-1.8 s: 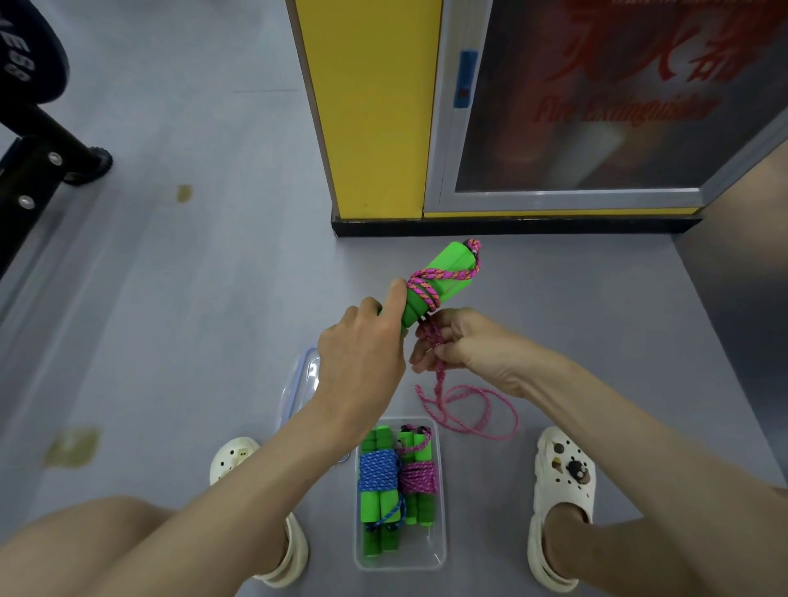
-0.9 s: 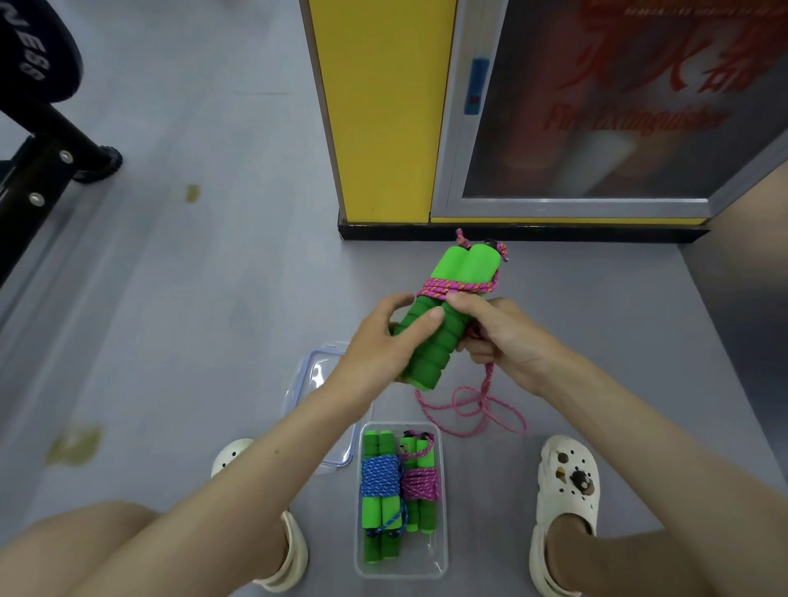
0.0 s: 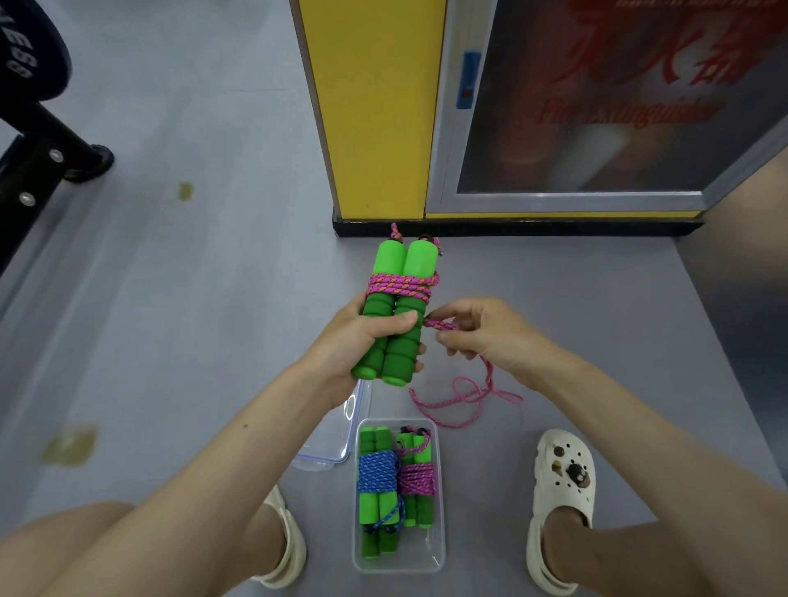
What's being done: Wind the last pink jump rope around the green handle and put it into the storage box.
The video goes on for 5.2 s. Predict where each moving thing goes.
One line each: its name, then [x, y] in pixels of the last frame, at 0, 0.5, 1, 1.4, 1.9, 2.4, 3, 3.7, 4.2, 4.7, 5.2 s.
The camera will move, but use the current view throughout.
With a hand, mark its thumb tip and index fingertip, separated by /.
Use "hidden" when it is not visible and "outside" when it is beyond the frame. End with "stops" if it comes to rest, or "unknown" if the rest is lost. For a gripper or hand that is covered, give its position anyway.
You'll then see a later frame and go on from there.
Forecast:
pink jump rope with green handles: [400, 302] [399, 284] [398, 288] [400, 292] [408, 302] [415, 311] [430, 305] [427, 292] [420, 297] [424, 290] [407, 280]
left hand: [417, 320]/[413, 305] [419, 309]/[403, 283] [416, 315]/[400, 285] [417, 320]/[398, 280] [404, 326]/[384, 273] [397, 335]/[395, 275] [427, 371]/[414, 279] [435, 327]/[434, 315] [429, 335]/[417, 304] [428, 332]/[413, 280] [411, 320]/[388, 266]
right hand: [433, 335]/[423, 324] [463, 306]/[448, 291] [445, 310]/[441, 327] [440, 313]/[433, 336] [419, 352]/[412, 360] [421, 346]/[408, 363] [415, 317]/[427, 352] [437, 281]/[447, 329] [443, 322]/[440, 328] [446, 326]/[438, 337] [425, 326]/[423, 338]

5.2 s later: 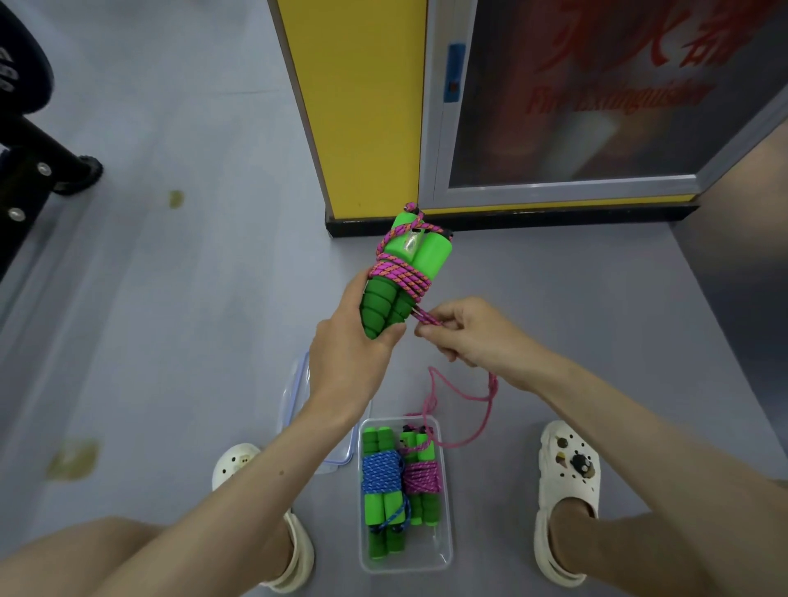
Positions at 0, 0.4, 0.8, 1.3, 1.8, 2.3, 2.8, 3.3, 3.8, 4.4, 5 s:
pink jump rope with green handles: [399, 279] [399, 260] [406, 253] [398, 267] [418, 279] [438, 282] [431, 304] [425, 307] [421, 303] [406, 292] [324, 279]
left hand: [405, 320]/[380, 266] [398, 302]/[362, 241] [411, 299]/[375, 237] [398, 306]/[363, 246] [388, 347]/[379, 281] [401, 358]/[405, 279] [428, 311]/[400, 294] [442, 319]/[440, 328] [443, 328]/[444, 318] [423, 312]/[422, 310] [351, 294]/[341, 298]
right hand: [419, 325]/[418, 338] [440, 291]/[452, 280] [447, 280]/[446, 309] [432, 312]/[413, 325] [422, 315]/[414, 334] [417, 296]/[429, 331] [425, 310]/[450, 338] [434, 271]/[434, 330] [435, 271]/[434, 333] [431, 315]/[427, 321] [494, 314]/[476, 322]

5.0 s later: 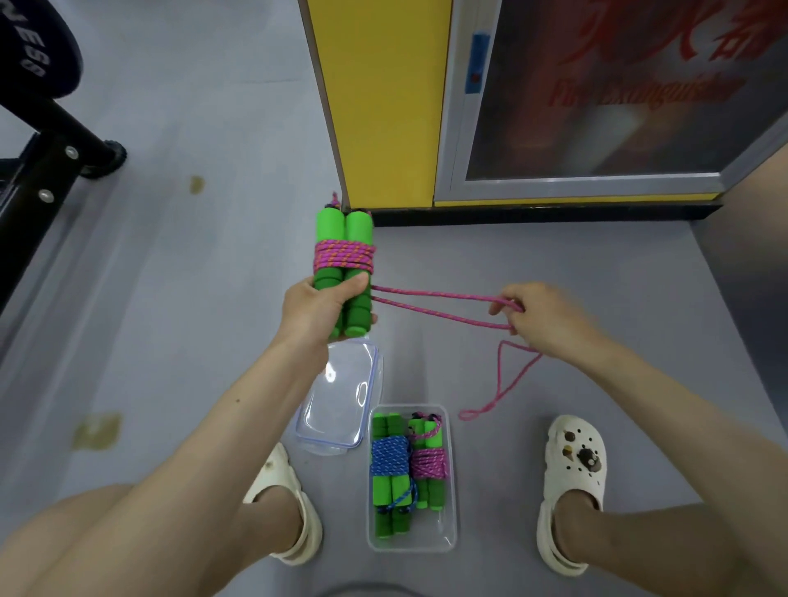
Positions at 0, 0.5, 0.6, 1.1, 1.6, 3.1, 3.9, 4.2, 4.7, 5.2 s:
pink jump rope with green handles: [343, 265] [383, 273] [417, 282] [441, 291] [442, 288] [450, 278] [443, 281] [433, 284] [436, 284] [459, 266]
left hand: [370, 280]/[360, 283] [405, 288]/[399, 290] [435, 300]/[430, 301] [455, 316]/[454, 314] [459, 316]/[445, 305] [424, 333]/[420, 256] [449, 296]/[452, 300] [443, 309]/[424, 286] [426, 314]/[417, 268] [456, 355]/[437, 266]
right hand: [509, 305]/[490, 312] [497, 344]/[500, 298] [473, 343]/[467, 299] [450, 336]/[446, 339] [460, 318]/[460, 332] [431, 297]/[445, 335] [452, 270]/[466, 323] [450, 309]/[453, 336] [447, 309]/[451, 342] [439, 276]/[462, 317]

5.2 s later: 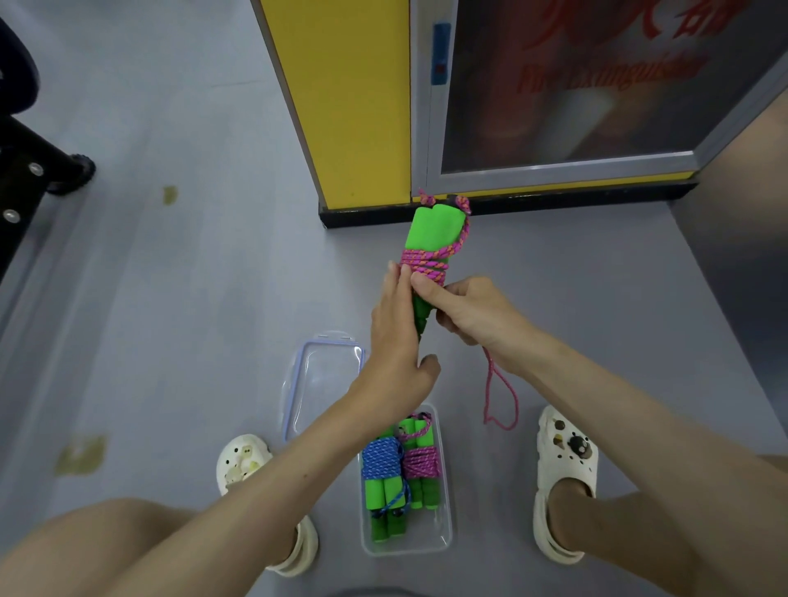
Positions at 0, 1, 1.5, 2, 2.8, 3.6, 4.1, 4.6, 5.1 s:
pink jump rope with green handles: [427, 263] [394, 283] [422, 281] [426, 263] [402, 276] [422, 283] [429, 272] [421, 268] [406, 275]
left hand: [432, 354]/[405, 265] [405, 313]/[375, 283] [411, 342]/[402, 268] [423, 316]/[398, 260] [420, 310]/[373, 283] [381, 340]/[387, 286] [374, 343]/[383, 278] [413, 295]/[410, 295] [418, 309]/[401, 292]
right hand: [407, 276]/[433, 316] [413, 313]/[417, 336] [420, 317]/[428, 340] [414, 277]/[432, 310] [413, 307]/[414, 336] [415, 326]/[408, 340] [402, 278]/[418, 327] [414, 276]/[429, 317] [415, 289]/[433, 338]

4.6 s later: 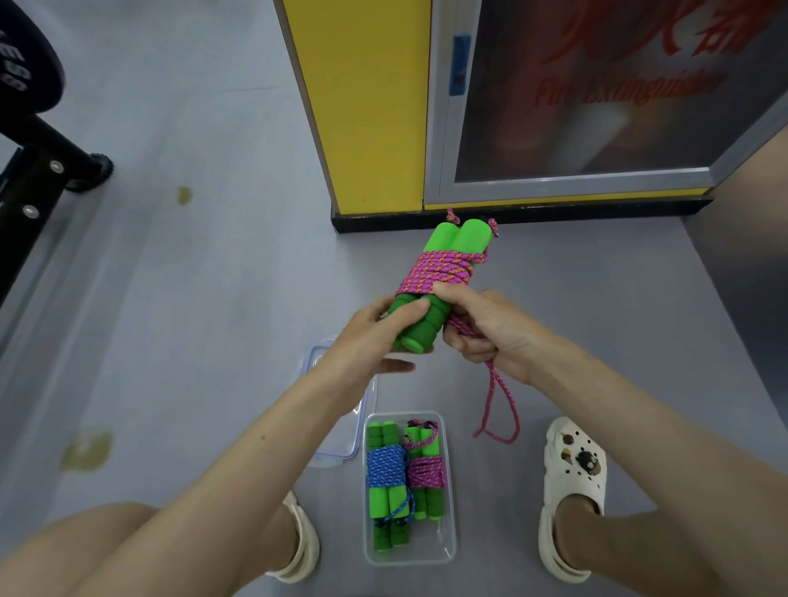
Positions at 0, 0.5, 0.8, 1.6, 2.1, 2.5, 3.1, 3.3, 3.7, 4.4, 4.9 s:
pink jump rope with green handles: [437, 277] [422, 284] [418, 288] [427, 298] [428, 303] [408, 289] [398, 285] [412, 291] [432, 300] [429, 310] [415, 306]
left hand: [429, 304]/[425, 303] [433, 318]/[416, 300] [427, 328]/[410, 308] [415, 323]/[401, 285] [388, 336]/[395, 303] [406, 325]/[392, 298] [402, 327]/[389, 308] [402, 320]/[393, 290] [380, 342]/[393, 290] [439, 327]/[434, 312] [430, 325]/[401, 279]
right hand: [430, 285]/[444, 327] [431, 298]/[448, 348] [427, 323]/[424, 343] [437, 327]/[434, 349] [447, 325]/[436, 336] [456, 313]/[444, 330] [460, 300]/[453, 323] [461, 300]/[451, 323] [439, 283]/[440, 314] [443, 295]/[465, 325] [435, 310]/[437, 344]

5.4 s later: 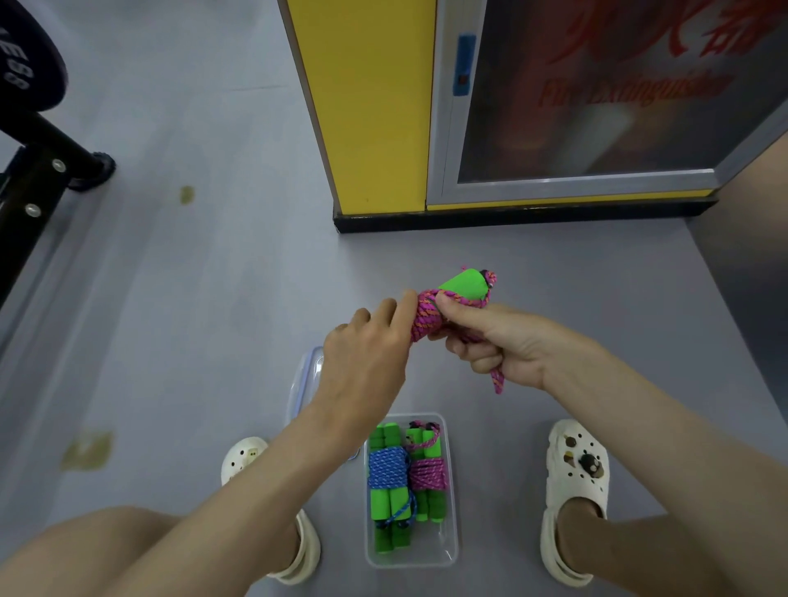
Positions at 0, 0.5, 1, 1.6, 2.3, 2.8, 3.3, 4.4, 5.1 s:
pink jump rope with green handles: [431, 313] [435, 304] [423, 305] [413, 302] [411, 299] [404, 301] [410, 303] [421, 318] [415, 322]
left hand: [396, 343]/[398, 299] [443, 295]/[405, 273] [442, 314]/[433, 304] [439, 317]/[407, 289] [439, 314]/[411, 290] [443, 320]/[403, 287] [446, 326]/[408, 287] [453, 344]/[417, 295] [443, 336]/[413, 293]
right hand: [431, 299]/[431, 334] [441, 290]/[462, 310] [442, 290]/[457, 314] [442, 299]/[440, 304] [442, 295]/[438, 285] [433, 308]/[418, 297] [431, 307]/[424, 300] [431, 324]/[448, 292] [422, 331]/[421, 310]

